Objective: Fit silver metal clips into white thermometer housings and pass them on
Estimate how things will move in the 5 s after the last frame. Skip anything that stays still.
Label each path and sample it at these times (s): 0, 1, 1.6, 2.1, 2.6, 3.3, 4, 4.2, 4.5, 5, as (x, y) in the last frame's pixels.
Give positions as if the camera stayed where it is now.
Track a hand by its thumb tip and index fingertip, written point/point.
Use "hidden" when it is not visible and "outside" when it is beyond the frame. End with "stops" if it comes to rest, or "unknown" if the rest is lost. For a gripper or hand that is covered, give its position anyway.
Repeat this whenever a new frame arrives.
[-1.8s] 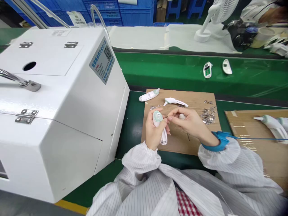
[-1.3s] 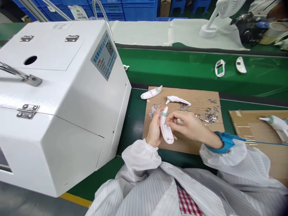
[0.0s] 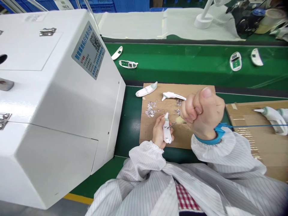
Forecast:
white thermometer housing with mint collar: (167, 130) (166, 128) (218, 99) (269, 108) (272, 115) stops
white thermometer housing with mint collar: (128, 64) (128, 64) (128, 64) (166, 53) (145, 71) (145, 121) (159, 123) (159, 123) (161, 121) (169, 120)
screwdriver with cream handle: (180, 120) (174, 124) hidden hidden hidden hidden hidden hidden hidden hidden
left hand: (165, 116)/(165, 116) (165, 115)/(165, 117) (173, 73)/(175, 68) (158, 63)/(157, 60) (136, 61)/(146, 58) (142, 110)/(147, 109) (155, 106)/(160, 105) (155, 109)/(162, 111) (156, 111)/(163, 111) (161, 107)/(167, 110)
right hand: (214, 83)/(202, 113) (195, 104)/(191, 129) (211, 106)/(214, 111) (263, 115)/(269, 119) (214, 103)/(213, 105) (166, 113)/(166, 116) (159, 116)/(159, 118) (159, 122)/(158, 124) (191, 103)/(187, 104) (186, 106)/(185, 107)

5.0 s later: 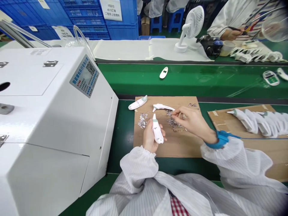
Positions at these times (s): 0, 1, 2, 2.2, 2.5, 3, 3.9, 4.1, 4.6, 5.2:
white thermometer housing with mint collar: (158, 130) (161, 128) (148, 138) (153, 138) (159, 139) (159, 139) (159, 139) (159, 139) (157, 125) (240, 117)
white thermometer housing with exposed circuit board: hidden hidden hidden hidden (108, 89) (108, 89) (108, 89) (108, 89) (108, 89) (141, 83)
screwdriver with cream handle: hidden hidden hidden (161, 125) (164, 128) (162, 131) (159, 134) (158, 134) hidden hidden
left hand: (152, 118)/(158, 121) (155, 117)/(154, 112) (143, 128)/(148, 126) (148, 128)/(153, 129) (154, 128)/(157, 130) (154, 128)/(157, 129) (155, 126)/(157, 130) (155, 128)/(157, 130) (148, 117)/(149, 110) (135, 89)/(140, 82)
right hand: (174, 116)/(173, 117) (167, 125)/(171, 131) (147, 112)/(149, 115) (165, 98)/(168, 116) (176, 97)/(179, 119) (174, 103)/(178, 124) (176, 112)/(180, 135) (172, 118)/(175, 139) (168, 117)/(169, 119) (239, 121)/(247, 122)

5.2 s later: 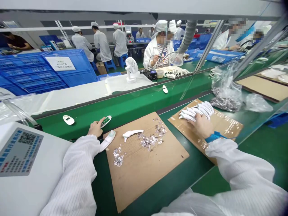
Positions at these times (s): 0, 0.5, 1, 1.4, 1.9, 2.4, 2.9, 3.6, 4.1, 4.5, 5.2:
white thermometer housing with exposed circuit board: (105, 122) (124, 126) (100, 165) (91, 193) (98, 174) (133, 107) stops
white thermometer housing with mint collar: (108, 141) (108, 141) (108, 141) (108, 141) (108, 141) (109, 140) (111, 138) (125, 149) (127, 152) (124, 156) (129, 154)
screwdriver with cream handle: hidden hidden hidden hidden (143, 142) (163, 139) (159, 138) (140, 141) hidden hidden hidden
left hand: (103, 127)/(107, 119) (126, 121)/(128, 122) (105, 142)/(107, 141) (109, 164)/(113, 160) (111, 148)/(116, 146) unknown
right hand: (190, 120)/(195, 118) (144, 133)/(142, 119) (130, 149)/(132, 151) (129, 153)/(130, 154) (133, 147)/(136, 149) (153, 141)/(155, 145) (148, 141)/(151, 144) (127, 146)/(130, 149) (126, 150)/(127, 151) (147, 125)/(145, 125) (150, 130)/(150, 131)

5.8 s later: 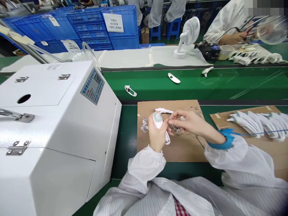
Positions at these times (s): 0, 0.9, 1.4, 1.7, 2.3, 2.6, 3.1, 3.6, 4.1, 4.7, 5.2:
white thermometer housing with mint collar: (161, 126) (154, 129) (147, 133) (154, 136) (171, 138) (179, 139) (175, 145) (175, 143) (169, 141) stops
screwdriver with cream handle: (183, 119) (190, 116) (192, 121) (194, 125) (197, 135) (209, 140) (200, 147) (195, 139) (190, 130) (183, 128) (181, 129)
left hand: (172, 119)/(162, 113) (152, 116)/(149, 114) (147, 123)/(145, 120) (158, 125)/(153, 123) (183, 138)/(177, 128) (190, 144)/(183, 131) (173, 130)/(173, 124) (173, 128)/(173, 124) (166, 130)/(167, 129) stops
right hand: (169, 123)/(172, 124) (179, 115)/(178, 116) (186, 133)/(184, 133) (180, 133)/(179, 134) (180, 136)/(178, 135) (187, 141)/(189, 141) (182, 146)/(181, 145) (180, 145)/(177, 143) (226, 107)/(221, 131) (206, 104)/(207, 127) (199, 108)/(202, 129)

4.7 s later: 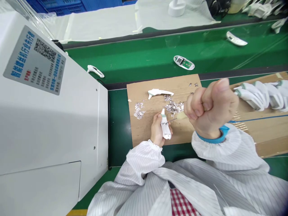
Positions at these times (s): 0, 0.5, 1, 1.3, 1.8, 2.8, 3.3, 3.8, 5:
white thermometer housing with mint collar: (165, 125) (165, 125) (165, 126) (165, 126) (165, 126) (219, 96) hidden hidden hidden
white thermometer housing with exposed circuit board: (184, 63) (184, 63) (184, 63) (184, 63) (184, 63) (184, 63) (253, 41) (200, 66) (169, 85)
white thermometer housing with exposed circuit board: (95, 71) (95, 71) (95, 71) (95, 71) (95, 71) (95, 71) (144, 62) (132, 58) (186, 52)
screwdriver with cream handle: (182, 116) (179, 117) (175, 119) (175, 119) (176, 119) hidden hidden hidden hidden
left hand: (161, 113)/(162, 113) (161, 113)/(162, 113) (162, 113)/(162, 114) (162, 113)/(162, 114) (161, 114)/(162, 113) (182, 95)/(180, 90) (139, 67)/(145, 59) (133, 60)/(134, 64) (145, 114)/(150, 112)
right hand: (222, 77)/(214, 111) (209, 84)/(206, 114) (204, 91)/(193, 117) (204, 96)/(189, 124) (210, 91)/(206, 121) (213, 104)/(215, 107) (238, 61)/(244, 59) (194, 71)/(195, 72) (186, 62)/(192, 60)

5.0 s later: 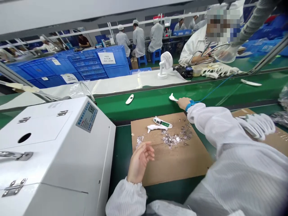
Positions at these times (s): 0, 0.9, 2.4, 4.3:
white thermometer housing with exposed circuit board: (162, 122) (158, 116) (236, 130) hidden
white thermometer housing with exposed circuit board: (174, 98) (193, 96) (193, 96) hidden
left hand: (147, 145)/(150, 143) (147, 148)/(150, 147) outside (183, 203)/(179, 204)
right hand: (175, 104)/(179, 103) (168, 117)/(166, 116) outside unknown

